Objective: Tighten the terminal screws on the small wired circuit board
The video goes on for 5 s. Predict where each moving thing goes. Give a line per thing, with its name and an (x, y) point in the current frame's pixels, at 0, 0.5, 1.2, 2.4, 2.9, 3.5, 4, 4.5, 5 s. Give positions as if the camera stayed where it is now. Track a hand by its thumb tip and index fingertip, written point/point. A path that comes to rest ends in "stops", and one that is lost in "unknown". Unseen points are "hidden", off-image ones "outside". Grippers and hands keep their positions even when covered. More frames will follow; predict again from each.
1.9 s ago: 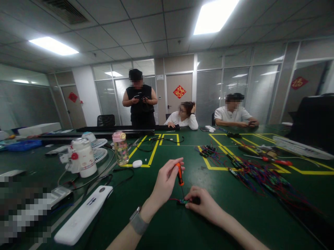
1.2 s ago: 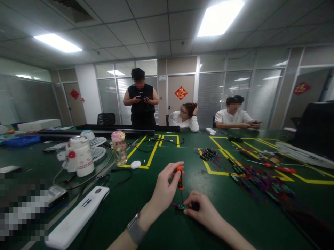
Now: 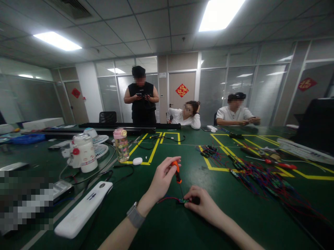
left hand: (178, 166)/(182, 158) (180, 166)/(184, 158) (183, 167)/(187, 159) (182, 168)/(185, 162) (182, 167)/(186, 160) (181, 166)/(184, 160) (183, 168)/(188, 162) (182, 167)/(186, 162) (181, 166)/(185, 161)

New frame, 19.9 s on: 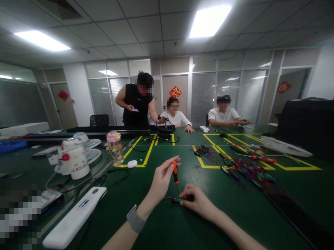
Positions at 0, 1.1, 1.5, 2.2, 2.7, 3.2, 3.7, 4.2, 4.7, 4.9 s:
right hand: (183, 202)/(178, 201) (183, 202)/(178, 201) (183, 202)/(179, 202) (183, 202)/(178, 201) (184, 202)/(179, 201) (183, 202)/(179, 201) (184, 203)/(179, 200) outside/(209, 222) (217, 205)/(197, 193) (188, 179)/(184, 171)

